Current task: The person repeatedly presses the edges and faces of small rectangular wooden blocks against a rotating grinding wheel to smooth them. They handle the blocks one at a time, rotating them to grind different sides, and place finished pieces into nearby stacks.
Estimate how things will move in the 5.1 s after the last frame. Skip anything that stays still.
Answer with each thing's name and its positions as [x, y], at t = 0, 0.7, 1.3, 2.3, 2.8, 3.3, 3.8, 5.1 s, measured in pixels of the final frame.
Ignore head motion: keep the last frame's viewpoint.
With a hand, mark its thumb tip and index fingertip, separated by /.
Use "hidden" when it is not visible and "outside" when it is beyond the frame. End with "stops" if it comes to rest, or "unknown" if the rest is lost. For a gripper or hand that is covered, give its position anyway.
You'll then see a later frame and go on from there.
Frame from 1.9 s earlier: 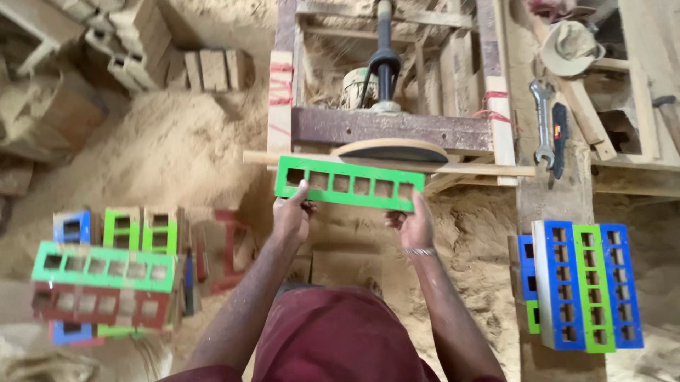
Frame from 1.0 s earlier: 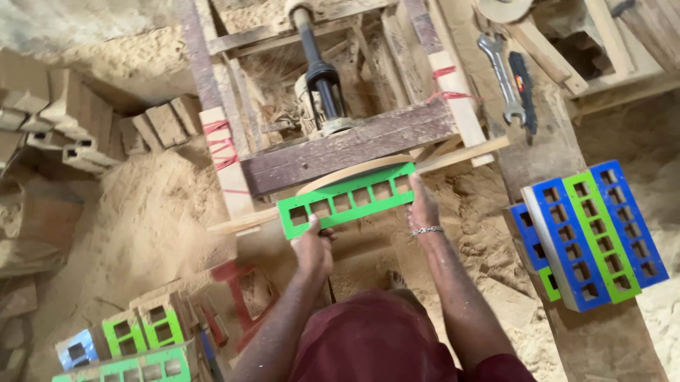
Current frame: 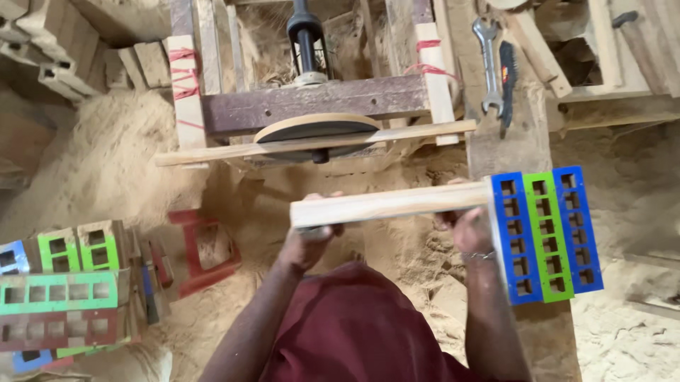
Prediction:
green-faced wooden block with six square holes: [391, 205] [271, 161] [350, 159] [342, 231] [322, 217] [319, 214] [347, 207] [335, 225]
left hand: [329, 230]/[328, 208] [232, 172]/[236, 176] [316, 169]/[315, 175] [328, 241]/[332, 208] [302, 182]/[317, 184] [301, 177]/[313, 182] [332, 173]/[336, 178] [318, 192]/[331, 192]
right hand: [480, 207]/[449, 189] [335, 153]/[332, 158] [414, 145]/[405, 156] [339, 229]/[353, 197] [335, 185]/[323, 193] [329, 179]/[324, 194] [358, 174]/[350, 186] [349, 198]/[338, 200]

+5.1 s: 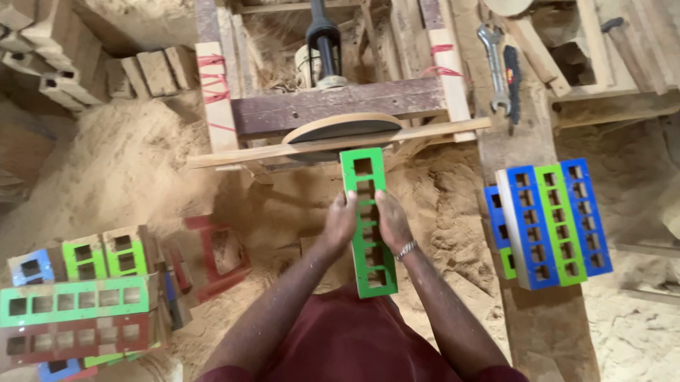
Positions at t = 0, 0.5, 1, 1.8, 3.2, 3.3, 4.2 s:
green-faced wooden block with six square holes: [369, 222] [350, 205] [390, 197] [429, 215] [382, 202] [387, 199] [392, 229]
left hand: [353, 191]/[363, 190] [333, 168]/[343, 172] [376, 166]/[380, 169] [418, 222]/[416, 196] [367, 167]/[367, 178] [373, 165]/[375, 178] [373, 230]/[367, 205]
right hand: [381, 195]/[368, 198] [357, 172]/[346, 187] [398, 166]/[388, 180] [445, 221]/[436, 200] [393, 169]/[383, 185] [398, 168]/[387, 183] [400, 232]/[412, 214]

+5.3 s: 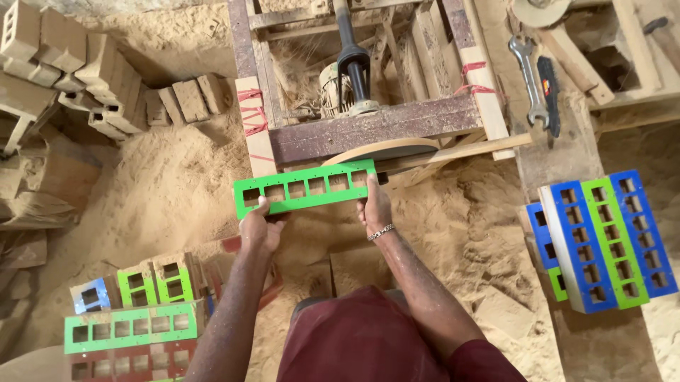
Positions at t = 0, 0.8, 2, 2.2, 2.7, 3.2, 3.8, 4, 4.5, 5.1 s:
green-faced wooden block with six square holes: [307, 189] [381, 176] [417, 226] [371, 208] [336, 182] [372, 176] [412, 160] [421, 157] [473, 147] [455, 242]
left hand: [264, 197]/[268, 195] [343, 187]/[344, 187] [359, 247]/[356, 223] [318, 222]/[321, 213] [296, 195]/[299, 192] [334, 190]/[332, 187] [374, 174]/[374, 173] [384, 170]/[384, 170] [432, 159]/[433, 158] [393, 265]/[383, 224]
right hand: [373, 176]/[363, 195] [452, 158]/[440, 175] [501, 229]/[473, 226] [447, 198]/[427, 207] [403, 166]/[399, 184] [440, 160]/[430, 179] [481, 141]/[470, 159] [491, 138]/[476, 150] [545, 131]/[527, 144] [548, 246]/[526, 218]

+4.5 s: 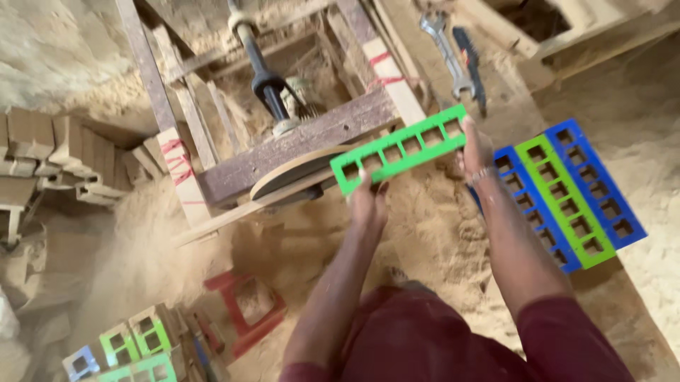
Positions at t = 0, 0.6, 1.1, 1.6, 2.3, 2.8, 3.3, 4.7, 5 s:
green-faced wooden block with six square holes: [402, 149] [362, 259] [343, 289] [364, 282] [360, 260] [349, 272] [342, 282] [345, 291] [321, 276]
left hand: [362, 170]/[367, 167] [300, 293]/[299, 250] [275, 324]/[275, 268] [296, 307]/[292, 256] [371, 302]/[375, 260] [370, 301]/[375, 260] [376, 303]/[378, 260] [246, 345]/[232, 313] [255, 331]/[259, 300]
right hand: [470, 118]/[458, 134] [447, 250]/[433, 221] [431, 301]/[419, 246] [448, 296]/[437, 246] [405, 277]/[419, 235] [396, 267]/[407, 240] [392, 272]/[399, 245] [446, 276]/[417, 241] [397, 261]/[377, 249]

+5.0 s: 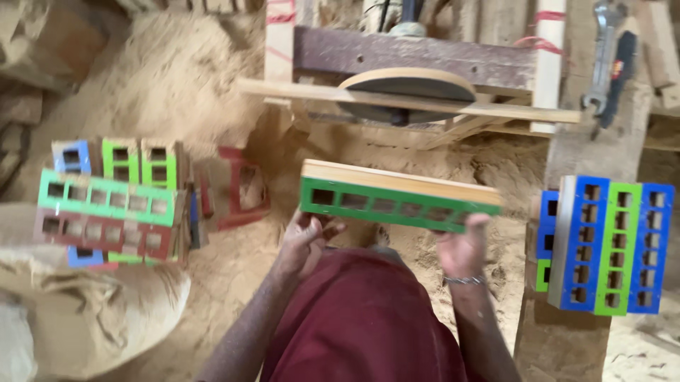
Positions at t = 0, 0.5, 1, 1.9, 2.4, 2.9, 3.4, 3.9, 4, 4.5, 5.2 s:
green-faced wooden block with six square holes: [401, 197] [346, 132] [324, 116] [320, 113] [346, 117] [402, 123] [478, 129] [480, 197] [455, 196] [423, 206] [389, 178]
left hand: [314, 217]/[319, 191] [304, 135]/[304, 136] [288, 120]/[291, 126] [285, 115]/[289, 118] [315, 118]/[319, 122] [372, 126]/[371, 130] [451, 131]/[452, 139] [420, 204]/[423, 187] [394, 203]/[389, 187] [420, 223]/[419, 181] [378, 147]/[386, 157]
right hand: [487, 218]/[461, 200] [432, 138]/[398, 147] [398, 118]/[384, 135] [396, 115]/[384, 133] [424, 116]/[410, 133] [483, 124]/[465, 135] [561, 131]/[538, 143] [582, 230]/[577, 195] [536, 224]/[552, 203] [458, 229]/[483, 185] [406, 151]/[386, 161]

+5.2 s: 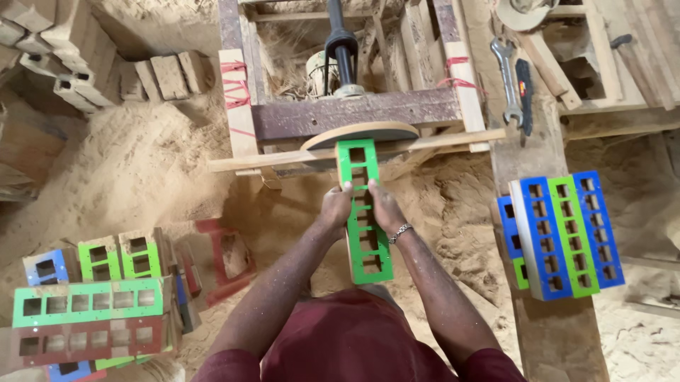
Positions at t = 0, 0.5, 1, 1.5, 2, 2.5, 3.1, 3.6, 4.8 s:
green-faced wooden block with six square holes: [364, 211] [379, 208] [422, 205] [411, 241] [362, 214] [394, 212] [416, 219] [409, 254] [395, 231]
left hand: [347, 186]/[357, 193] [365, 181]/[371, 185] [410, 179]/[411, 186] [399, 248]/[394, 221] [347, 185]/[357, 190] [380, 182]/[382, 189] [413, 209]/[401, 198] [355, 259]/[373, 251] [427, 262]/[402, 242]
right hand: [373, 184]/[359, 196] [389, 180]/[375, 192] [435, 173]/[421, 186] [425, 244]/[420, 226] [371, 185]/[361, 195] [405, 182]/[391, 196] [419, 209]/[433, 208] [389, 265]/[389, 239] [422, 251]/[400, 249]

